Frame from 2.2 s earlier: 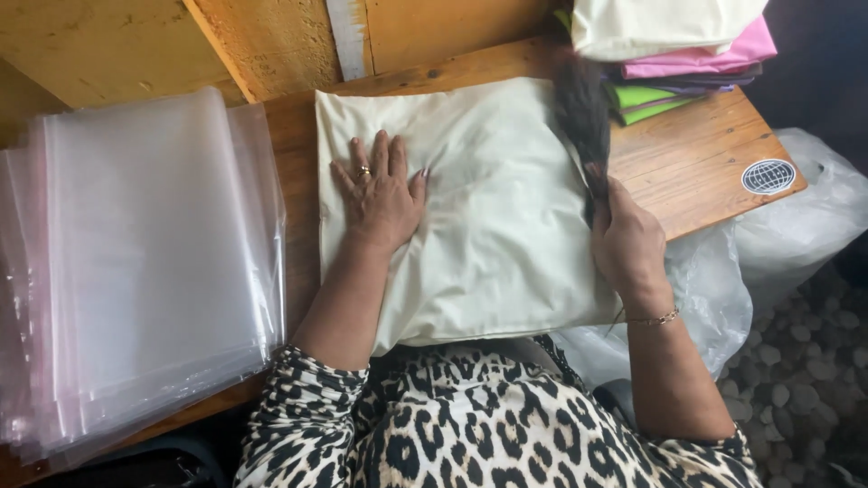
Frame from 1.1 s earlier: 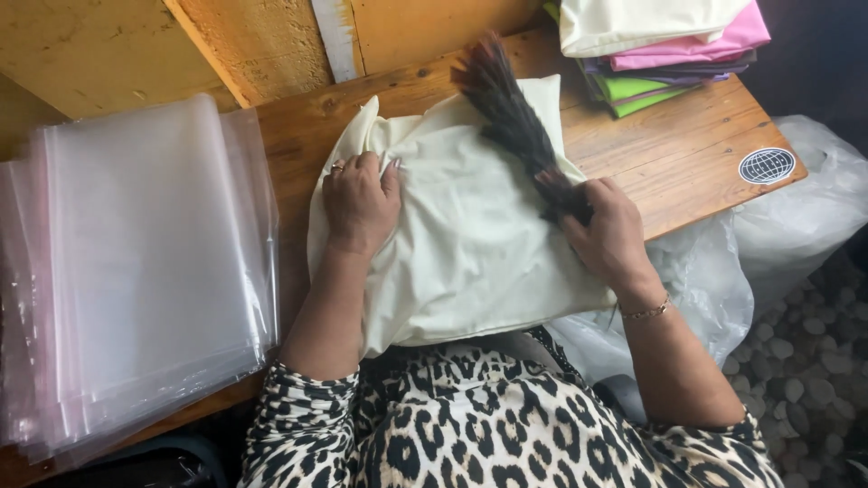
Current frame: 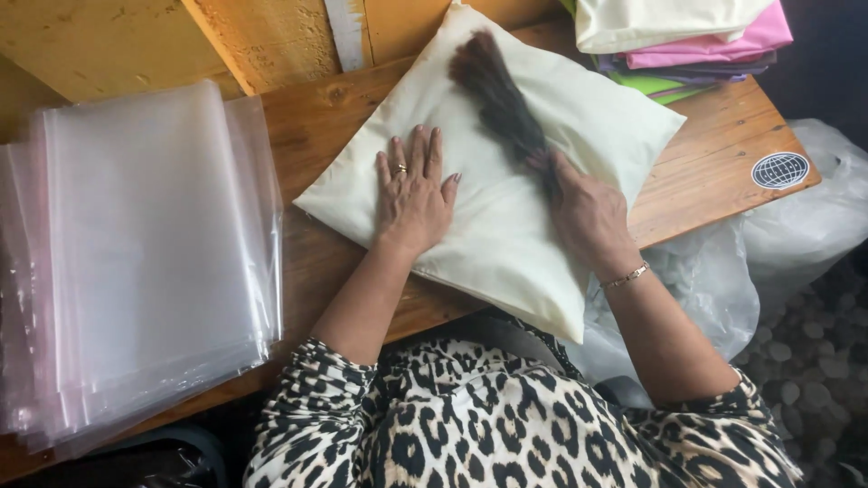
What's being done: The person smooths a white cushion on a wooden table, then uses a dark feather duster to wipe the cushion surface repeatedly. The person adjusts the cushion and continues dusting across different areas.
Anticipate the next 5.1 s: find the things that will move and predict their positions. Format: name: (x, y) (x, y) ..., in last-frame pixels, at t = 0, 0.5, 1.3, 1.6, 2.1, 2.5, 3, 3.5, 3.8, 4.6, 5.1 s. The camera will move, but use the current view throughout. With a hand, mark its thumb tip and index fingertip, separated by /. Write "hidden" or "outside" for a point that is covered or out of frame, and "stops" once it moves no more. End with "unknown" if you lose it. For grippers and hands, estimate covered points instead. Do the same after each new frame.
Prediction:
white cushion: (491, 176) (489, 175) (487, 204) (488, 205) (496, 222) (492, 212) (495, 205) (497, 207) (496, 206) (478, 196) (453, 208)
dark feather duster: (521, 133) (554, 131) (563, 125) (514, 118) (574, 121) (506, 142) (409, 208) (523, 92) (512, 137) (601, 88) (439, 178)
left hand: (454, 178)/(435, 131) (448, 190)/(431, 202) (473, 158)/(444, 128) (465, 179)/(432, 161) (456, 191)/(415, 180) (453, 188)/(406, 143) (452, 187)/(403, 142) (459, 182)/(407, 139) (452, 187)/(400, 149) (401, 193)/(383, 207) (422, 184)/(387, 149)
right hand: (558, 182)/(550, 153) (581, 189)/(576, 164) (589, 181)/(584, 145) (537, 194)/(537, 145) (589, 156)/(587, 130) (541, 185)/(537, 172) (476, 256)/(446, 213) (541, 185)/(545, 126) (546, 183)/(542, 159) (607, 105)/(623, 111) (490, 221)/(474, 191)

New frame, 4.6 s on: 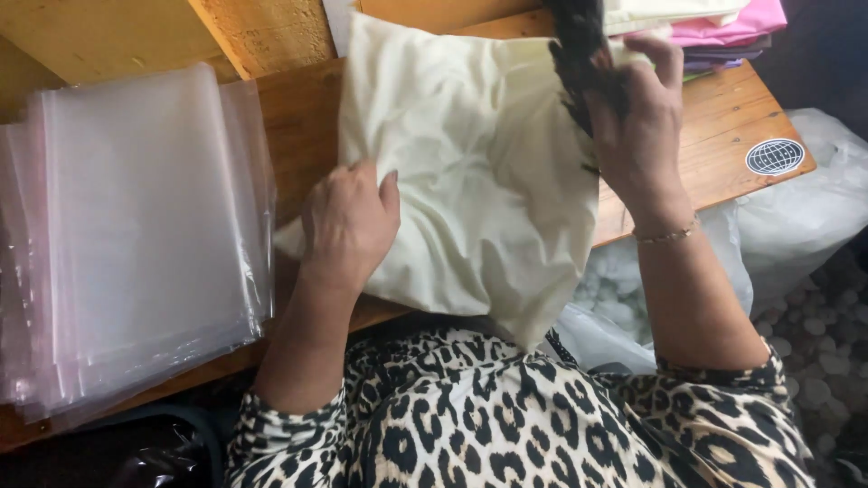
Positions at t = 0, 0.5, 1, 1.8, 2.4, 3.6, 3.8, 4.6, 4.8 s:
white cushion: (468, 176) (445, 191) (444, 185) (457, 177) (454, 184) (466, 193) (463, 189) (459, 193) (466, 199)
dark feather duster: (590, 68) (431, 161) (509, 105) (400, 188) (581, 101) (456, 158) (459, 167) (515, 115) (572, 118)
left hand: (392, 173)/(375, 187) (414, 166)/(380, 132) (415, 173)/(386, 130) (394, 137)/(370, 113) (366, 145)/(293, 140) (412, 150)/(384, 102) (421, 177)/(385, 132) (428, 187)/(395, 149) (433, 188)/(403, 155)
right hand: (596, 85)/(612, 91) (482, 204)/(467, 174) (519, 172)/(517, 136) (449, 246)/(432, 194) (574, 114)/(572, 104) (492, 238)/(484, 177) (505, 229)/(491, 184) (535, 145)/(531, 136) (585, 131)/(579, 112)

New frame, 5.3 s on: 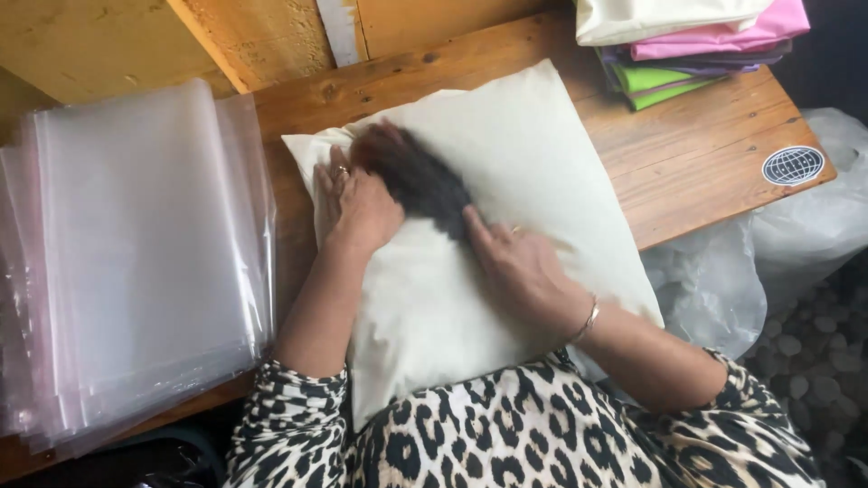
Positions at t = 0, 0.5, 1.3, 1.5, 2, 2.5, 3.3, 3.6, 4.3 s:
white cushion: (477, 237) (480, 232) (466, 223) (453, 204) (445, 196) (454, 187) (453, 187) (453, 192) (441, 107)
dark feather duster: (441, 197) (475, 147) (586, 134) (565, 61) (470, 160) (412, 169) (391, 213) (564, 122) (638, 73)
left hand: (394, 198)/(369, 168) (414, 176)/(375, 166) (366, 183)/(345, 191) (379, 224)/(350, 247) (425, 212)/(399, 169) (429, 220)/(400, 189) (416, 217)/(401, 168) (427, 209)/(400, 168) (307, 45)/(303, 33)
right hand: (487, 252)/(470, 210) (507, 234)/(508, 194) (614, 176)/(623, 183) (580, 63)/(590, 65) (507, 216)/(496, 173) (449, 241)/(440, 205) (456, 259)/(432, 224) (577, 159)/(580, 158) outside

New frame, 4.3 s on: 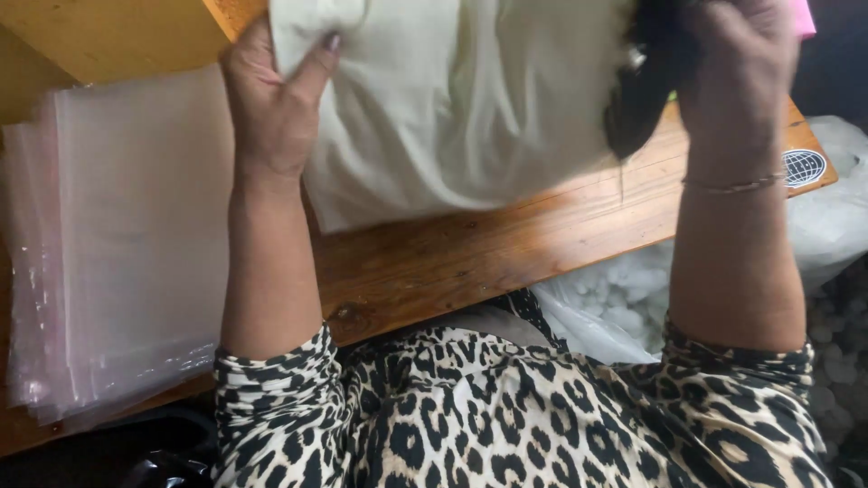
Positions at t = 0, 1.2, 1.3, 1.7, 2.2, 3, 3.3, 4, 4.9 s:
white cushion: (461, 95) (451, 214) (455, 218) (447, 211) (451, 208) (446, 210) (453, 212) (438, 202) (441, 197)
dark feather duster: (651, 68) (585, 131) (587, 127) (411, 150) (398, 192) (453, 163) (597, 138) (625, 135) (625, 135)
left hand: (336, 30)/(333, 18) (413, 183)/(383, 141) (418, 184)/(386, 140) (374, 177)/(321, 125) (380, 166)/(336, 129) (400, 180)/(345, 134) (404, 171)/(346, 134) (456, 234)/(418, 179) (403, 136)/(392, 107)
right hand: outside (593, 155)/(593, 148) (596, 144)/(599, 136) (445, 192)/(442, 173) (438, 257)/(423, 216) (506, 214)/(491, 178) (604, 156)/(609, 128) (458, 181)/(457, 123) (426, 158)/(425, 115)

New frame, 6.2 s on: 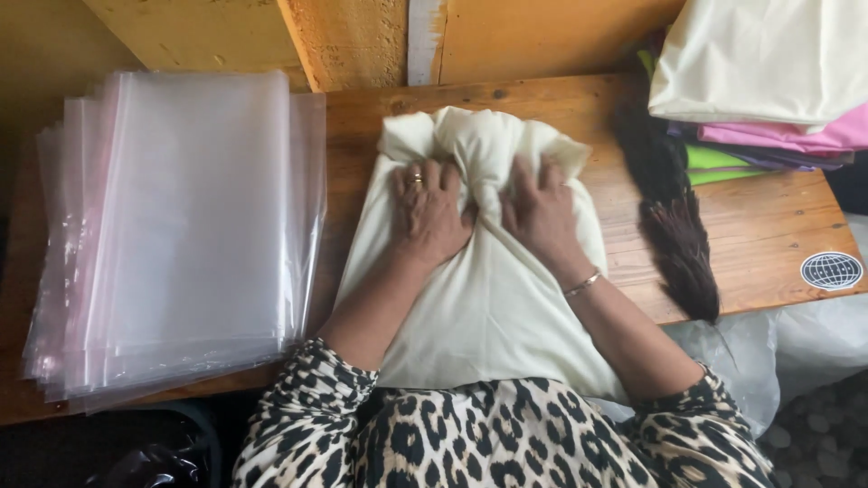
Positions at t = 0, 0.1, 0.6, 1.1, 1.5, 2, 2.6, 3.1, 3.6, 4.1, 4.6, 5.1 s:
white cushion: (481, 258) (475, 268) (467, 258) (461, 251) (471, 249) (473, 251) (485, 242) (516, 236) (456, 269) (457, 261) (474, 250) (506, 254)
left hand: (476, 212)/(452, 174) (471, 218)/(456, 190) (454, 216)/(434, 156) (445, 187)/(433, 144) (456, 198)/(445, 155) (448, 186)/(442, 152) (419, 164)/(400, 162) (449, 292)/(396, 288) (449, 234)/(402, 161) (434, 225)/(422, 179) (461, 219)/(441, 173) (435, 201)/(421, 202)
right hand: (501, 199)/(516, 154) (469, 223)/(482, 164) (457, 223)/(460, 207) (474, 172)/(486, 156) (488, 156)/(496, 140) (501, 173)/(519, 145) (565, 290)/(593, 223) (628, 92)/(658, 47) (452, 248)/(466, 205) (476, 187)/(488, 181) (539, 144)/(548, 139) (594, 167)/(615, 150)

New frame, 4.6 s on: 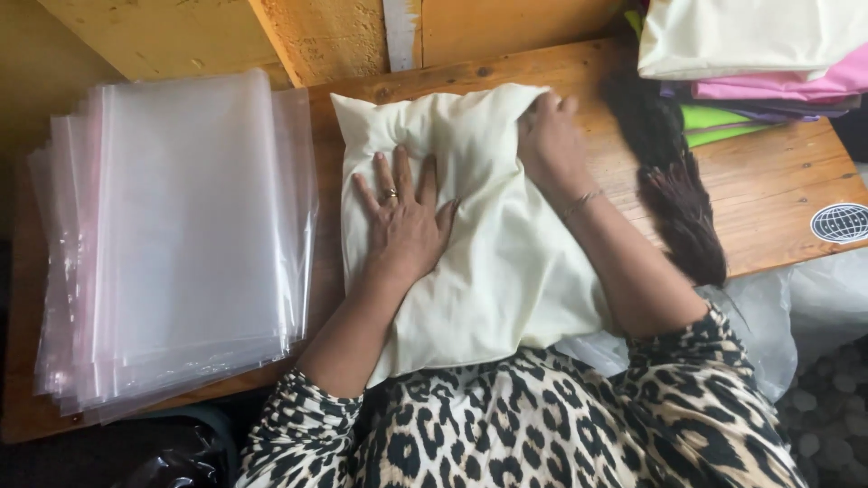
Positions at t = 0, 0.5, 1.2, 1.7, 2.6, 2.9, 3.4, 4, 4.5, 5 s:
white cushion: (468, 230) (499, 232) (544, 208) (517, 233) (516, 220) (517, 230) (503, 197) stops
dark feather duster: (670, 176) (670, 176) (670, 176) (670, 176) (670, 176) (670, 176) (659, 158) (542, 134) (437, 232) (653, 157)
left hand: (454, 202)/(429, 157) (426, 186)/(411, 188) (494, 198)/(481, 157) (523, 230)/(518, 178) (490, 242)/(479, 208) (516, 269)/(503, 216) (506, 243)/(478, 171) (500, 284)/(488, 223) (484, 276)/(484, 219) (537, 274)/(473, 212)
right hand: (527, 118)/(537, 112) (585, 137)/(606, 116) (540, 151)/(569, 114) (515, 198)/(510, 170) (538, 274)/(536, 205) (524, 289)/(515, 228) (675, 187)/(685, 170) (570, 176)/(569, 166) (496, 277)/(473, 240) (649, 187)/(663, 173)

